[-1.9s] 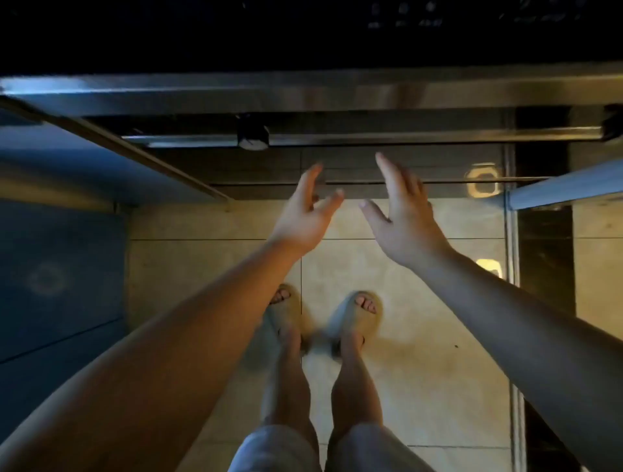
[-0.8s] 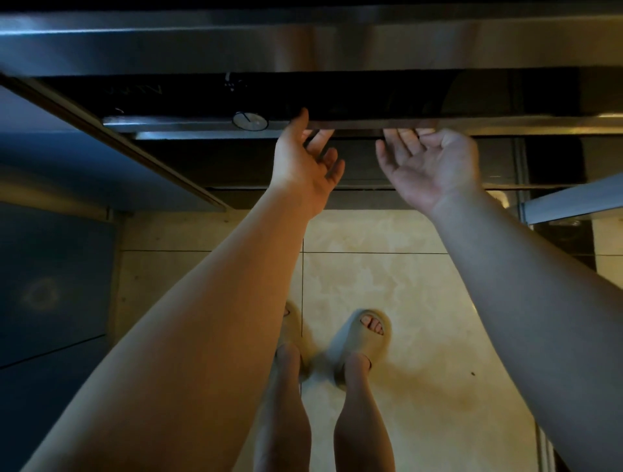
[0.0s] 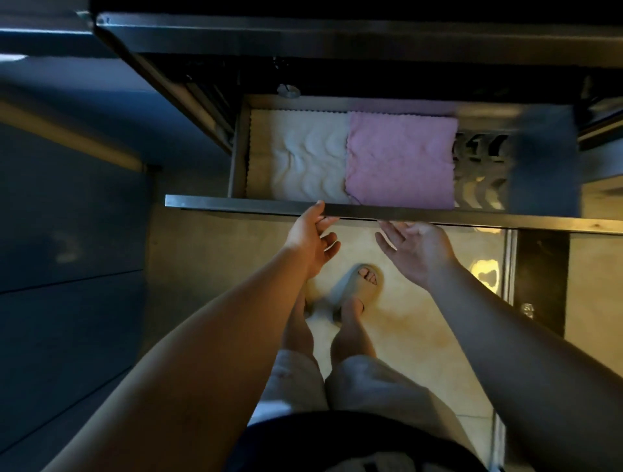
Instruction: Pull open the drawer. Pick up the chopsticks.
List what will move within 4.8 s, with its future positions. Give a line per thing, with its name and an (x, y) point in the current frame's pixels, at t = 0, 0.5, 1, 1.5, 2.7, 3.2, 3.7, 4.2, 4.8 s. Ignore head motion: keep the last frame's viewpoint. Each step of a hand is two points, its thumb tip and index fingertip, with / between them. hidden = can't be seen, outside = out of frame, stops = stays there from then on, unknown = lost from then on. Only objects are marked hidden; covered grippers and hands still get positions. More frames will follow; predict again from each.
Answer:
steel drawer with cloth liners: (399, 165) (401, 188) (293, 162) stops
left hand: (325, 205)/(335, 217) (317, 234)/(326, 249) (202, 324)/(205, 322) outside outside outside outside outside outside
right hand: (398, 232)/(395, 213) (402, 258)/(390, 245) (264, 279)/(253, 277) outside outside outside outside outside unknown

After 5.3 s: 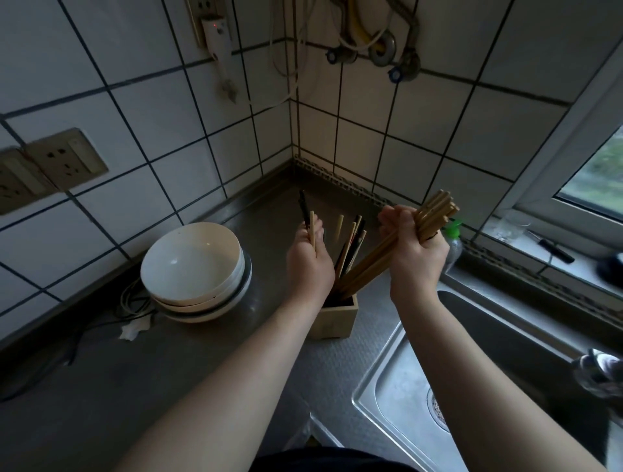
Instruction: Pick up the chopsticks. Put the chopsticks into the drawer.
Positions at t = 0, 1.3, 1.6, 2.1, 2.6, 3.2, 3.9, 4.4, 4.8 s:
small bunch of multicolored chopsticks: (313, 243) (320, 444) outside hidden hidden hidden hidden hidden hidden
thick bunch of bamboo chopsticks: (394, 248) outside outside hidden hidden hidden hidden hidden hidden
left hand: (318, 233)/(319, 218) (340, 406)/(380, 402) outside unknown
right hand: (407, 213)/(396, 211) outside unknown

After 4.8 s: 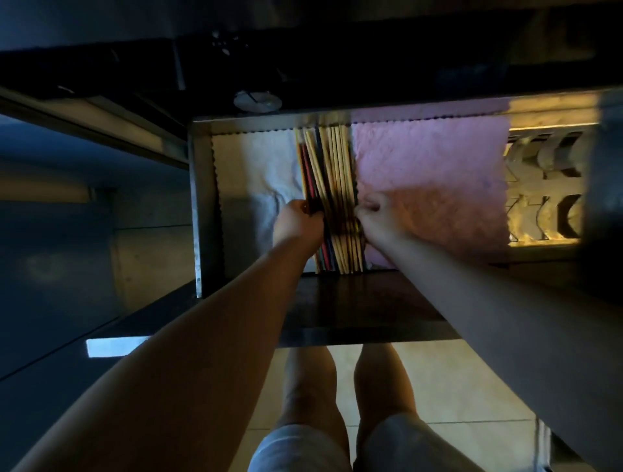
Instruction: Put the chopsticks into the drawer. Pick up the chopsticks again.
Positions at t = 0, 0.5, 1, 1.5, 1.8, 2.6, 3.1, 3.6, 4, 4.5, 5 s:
small bunch of multicolored chopsticks: (313, 200) (310, 212) stops
left hand: (321, 214)/(322, 214) (353, 264)/(309, 222) outside unknown
right hand: (354, 208)/(357, 199) (387, 228)/(398, 185) unknown

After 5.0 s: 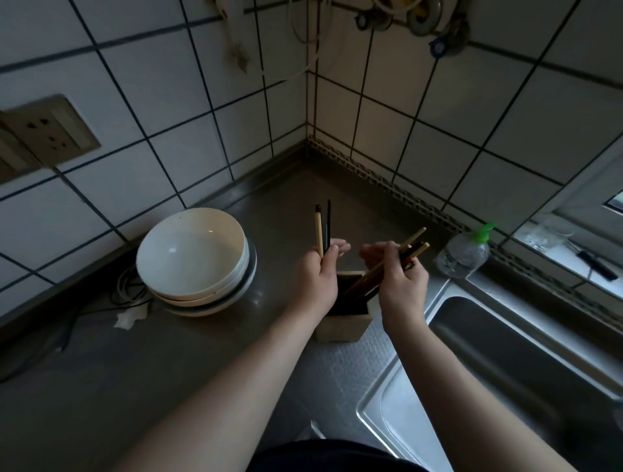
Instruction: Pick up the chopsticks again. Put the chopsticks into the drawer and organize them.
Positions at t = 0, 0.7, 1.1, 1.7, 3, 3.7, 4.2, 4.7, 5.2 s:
few black and tan chopsticks: (324, 251) (318, 268) (327, 460) outside hidden hidden hidden hidden hidden
bunch of red, dark and tan chopsticks: (385, 271) (496, 290) outside hidden hidden hidden hidden hidden hidden
left hand: (333, 245)/(346, 245) (339, 257)/(356, 242) outside/(391, 449) outside unknown
right hand: (393, 244)/(373, 248) (547, 265)/(516, 247) outside unknown

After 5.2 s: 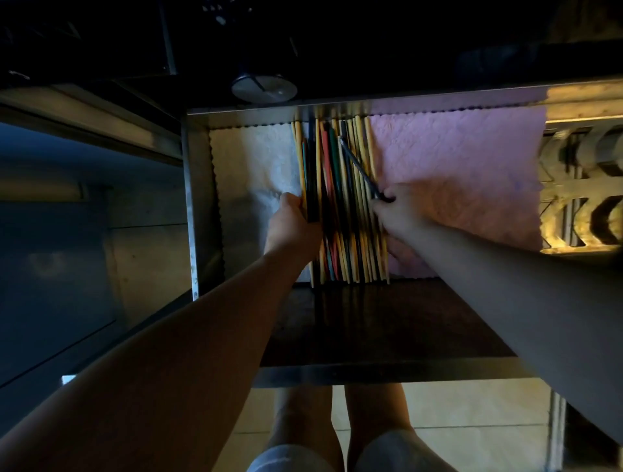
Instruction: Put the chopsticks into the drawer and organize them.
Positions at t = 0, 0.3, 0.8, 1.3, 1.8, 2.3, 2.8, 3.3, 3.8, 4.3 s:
single dark chopstick: (378, 193) (403, 194) (382, 193) (392, 184) (381, 185) hidden hidden hidden hidden hidden
few thin wooden chopsticks: hidden hidden hidden hidden (314, 193) (312, 192) (281, 197) (298, 201) stops
few long bamboo chopsticks: hidden hidden hidden (390, 197) (396, 199) (397, 200) (402, 188) (388, 197) (376, 196) (368, 187)
left hand: (313, 218)/(305, 207) (317, 213)/(303, 201) (321, 201)/(307, 208) (311, 203)/(305, 198) (322, 207)/(305, 190) (313, 190)/(314, 194) (288, 201)/(284, 201) (301, 197)/(300, 201) (314, 209)/(308, 208) (318, 208)/(314, 204)
right hand: (369, 199)/(373, 205) (393, 192)/(389, 200) (371, 191)/(383, 180) (379, 182)/(379, 190) (383, 177)/(373, 191) (381, 182)/(377, 201) (389, 183)/(385, 192) (373, 187)/(369, 198) (360, 194)/(364, 192) (344, 191)/(364, 187)

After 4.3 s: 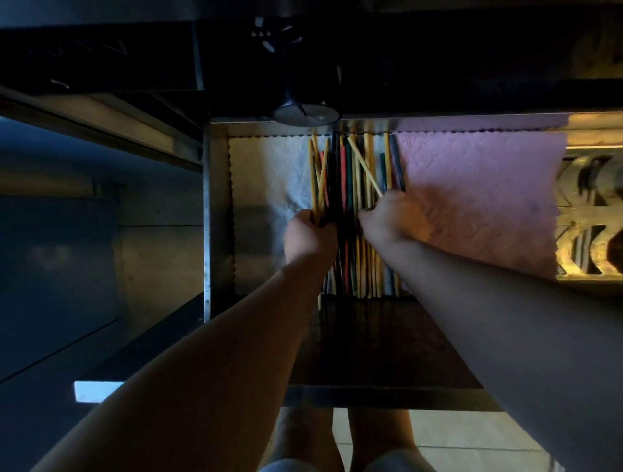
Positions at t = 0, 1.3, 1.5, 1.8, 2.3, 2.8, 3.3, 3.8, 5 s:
few long bamboo chopsticks: (384, 202) (404, 208) (407, 210) (409, 208) (412, 210) (416, 212) (420, 211) (411, 211) (401, 215)
left hand: (333, 221)/(329, 217) (326, 213)/(317, 216) (325, 213)/(315, 216) (339, 205)/(326, 214) (336, 218)/(333, 216) (339, 221)/(332, 216) (329, 234)/(307, 201) (332, 210)/(336, 212) (332, 220)/(337, 228)
right hand: (359, 206)/(380, 202) (391, 182)/(385, 211) (393, 185)/(389, 211) (395, 182)/(388, 211) (395, 183)/(388, 212) (402, 185)/(392, 212) (405, 185)/(394, 212) (388, 186)/(398, 210) (372, 200)/(377, 205)

